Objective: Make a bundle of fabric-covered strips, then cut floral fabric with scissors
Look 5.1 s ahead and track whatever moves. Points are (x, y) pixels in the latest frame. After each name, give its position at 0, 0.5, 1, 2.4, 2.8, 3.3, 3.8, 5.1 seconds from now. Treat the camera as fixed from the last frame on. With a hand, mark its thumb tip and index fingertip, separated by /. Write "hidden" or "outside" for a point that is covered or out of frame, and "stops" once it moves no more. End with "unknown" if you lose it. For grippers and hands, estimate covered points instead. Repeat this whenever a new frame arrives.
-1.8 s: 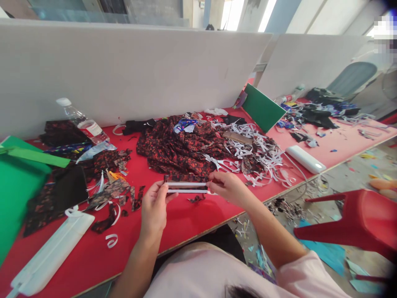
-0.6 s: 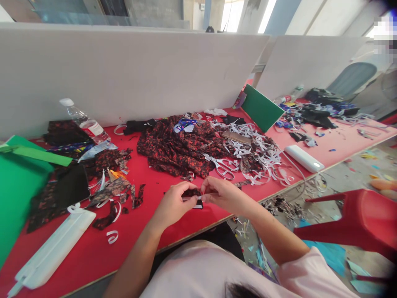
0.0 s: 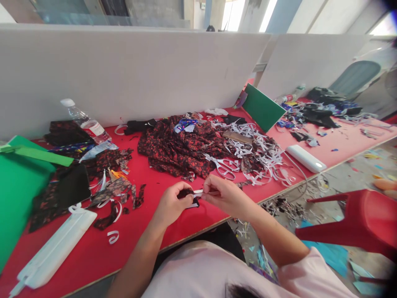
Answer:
floral fabric piece with white tape stripes: (189, 198) (186, 190) (202, 192) (191, 176) stops
left hand: (193, 196)/(194, 194) (181, 176)/(178, 176) (186, 182)/(189, 179) (186, 178)/(187, 175) (188, 181)/(190, 175) (189, 182)/(192, 176) (189, 183)/(192, 176) (172, 171)/(174, 168)
right hand: (204, 196)/(207, 194) (207, 184)/(202, 181) (202, 182)/(202, 184) (192, 187)/(194, 189) (193, 182)/(193, 186) (194, 182)/(193, 186) (195, 184)/(194, 187) (209, 191)/(206, 188)

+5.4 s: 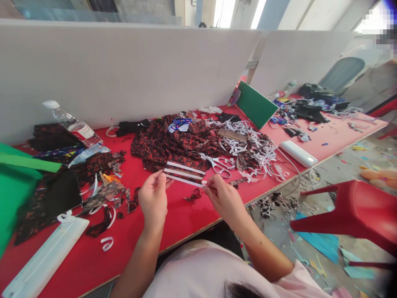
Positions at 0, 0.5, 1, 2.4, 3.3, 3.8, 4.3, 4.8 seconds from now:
floral fabric piece with white tape stripes: (184, 175) (186, 175) (189, 177) (189, 206) (173, 210) (176, 200) (174, 198) (175, 192)
white tape backing strip: hidden hidden hidden (199, 193) (202, 176) (217, 168) hidden hidden
left hand: (163, 174)/(164, 170) (162, 175)/(164, 172) (171, 177)/(163, 166) (198, 200)/(198, 197) (185, 193)/(183, 193) (182, 187)/(176, 179) (178, 186)/(176, 176) (179, 182)/(176, 180)
right hand: (207, 188)/(208, 187) (207, 186)/(204, 187) (207, 190)/(213, 194) (207, 195)/(205, 194) (211, 188)/(210, 190) (222, 165)/(220, 164) (186, 185)/(179, 180) (182, 181)/(181, 175)

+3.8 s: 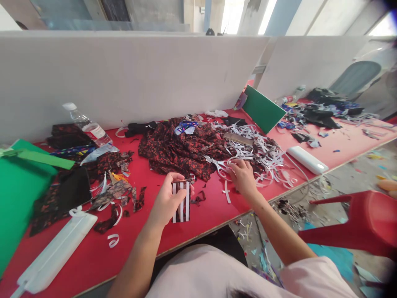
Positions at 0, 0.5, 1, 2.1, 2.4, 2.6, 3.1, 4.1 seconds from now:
floral fabric piece with white tape stripes: (181, 201) (179, 199) (181, 193) (180, 190) (180, 188) (180, 188) (181, 185) (181, 191)
left hand: (187, 189)/(182, 180) (184, 188)/(181, 178) (184, 184)/(182, 181) (177, 186)/(178, 174) (179, 189)/(179, 177) (179, 189)/(179, 177) (183, 192)/(180, 180) (175, 187)/(177, 176)
right hand: (227, 169)/(225, 167) (191, 186)/(184, 182) (188, 182)/(187, 177) (187, 174)/(187, 177) stops

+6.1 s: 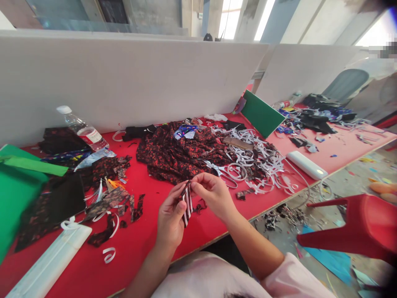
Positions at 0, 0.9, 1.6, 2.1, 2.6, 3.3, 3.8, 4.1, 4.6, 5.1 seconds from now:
floral fabric piece with white tape stripes: (187, 202) (188, 202) (188, 199) (191, 200) (190, 200) (192, 199) (194, 209) stops
left hand: (183, 200)/(183, 186) (187, 202)/(186, 187) (188, 202)/(186, 189) (196, 209)/(194, 192) (191, 204)/(189, 190) (195, 206)/(193, 191) (189, 200)/(191, 190) (189, 201)/(189, 190) (192, 206)/(189, 192) (187, 209)/(184, 190)
right hand: (191, 184)/(193, 186) (193, 186)/(195, 188) (193, 188)/(193, 187) (199, 191)/(199, 192) (197, 188)/(198, 190) (200, 189)/(202, 192) (200, 189)/(201, 191) (200, 190)/(201, 192) (199, 189)/(200, 193) (196, 196)/(198, 199)

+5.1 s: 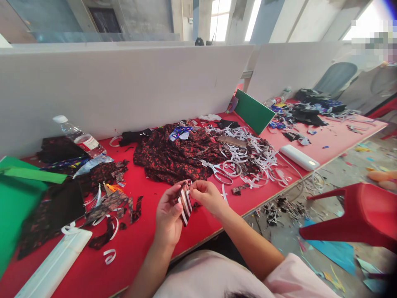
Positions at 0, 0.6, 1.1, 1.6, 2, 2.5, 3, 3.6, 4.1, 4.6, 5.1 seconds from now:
floral fabric piece with white tape stripes: (185, 204) (150, 188) (176, 193) (183, 197) (184, 197) (185, 196) (187, 196) (184, 191) (177, 185) (176, 185) (172, 179)
white tape backing strip: (189, 187) (222, 195) hidden hidden hidden hidden hidden hidden hidden hidden hidden
left hand: (180, 203)/(177, 187) (119, 185)/(130, 166) (158, 182)/(169, 170) (177, 195)/(176, 183) (182, 199)/(179, 186) (187, 206)/(182, 193) (190, 210)/(183, 196) (173, 180)/(177, 176) (168, 177)/(170, 173) (170, 179)/(169, 174) (176, 182)/(171, 175)
right hand: (190, 193)/(192, 196) (226, 198)/(227, 202) (239, 186)/(236, 185) (185, 184)/(185, 187) (187, 185)/(188, 189) (190, 189)/(191, 194) (192, 193)/(192, 197) (183, 176)/(181, 179) (175, 171)/(173, 174) (176, 173)/(174, 176) (178, 174)/(175, 176)

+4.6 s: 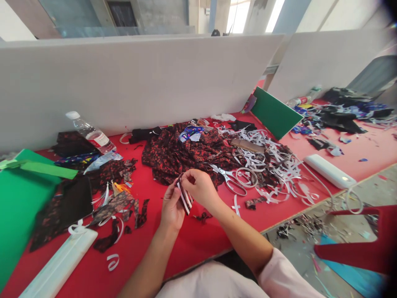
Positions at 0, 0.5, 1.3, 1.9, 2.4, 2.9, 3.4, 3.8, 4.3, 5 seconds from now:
floral fabric piece with white tape stripes: (185, 195) (181, 189) (183, 194) (150, 183) (164, 187) (184, 205) (188, 200) (189, 198) stops
white tape backing strip: hidden hidden (184, 187) (230, 197) hidden hidden hidden hidden hidden hidden
left hand: (178, 188)/(177, 181) (185, 192)/(180, 183) (174, 190)/(172, 180) (127, 181)/(130, 173) (143, 185)/(144, 176) (177, 183)/(184, 184) (179, 184)/(186, 180) (181, 184)/(186, 181) (184, 188)/(188, 181) (186, 189)/(189, 181)
right hand: (185, 181)/(182, 184) (188, 184)/(184, 185) (189, 188)/(190, 190) (237, 201)/(235, 200) (179, 202)/(182, 202) (188, 187)/(187, 187) (191, 179)/(189, 179) (189, 178)/(191, 182) stops

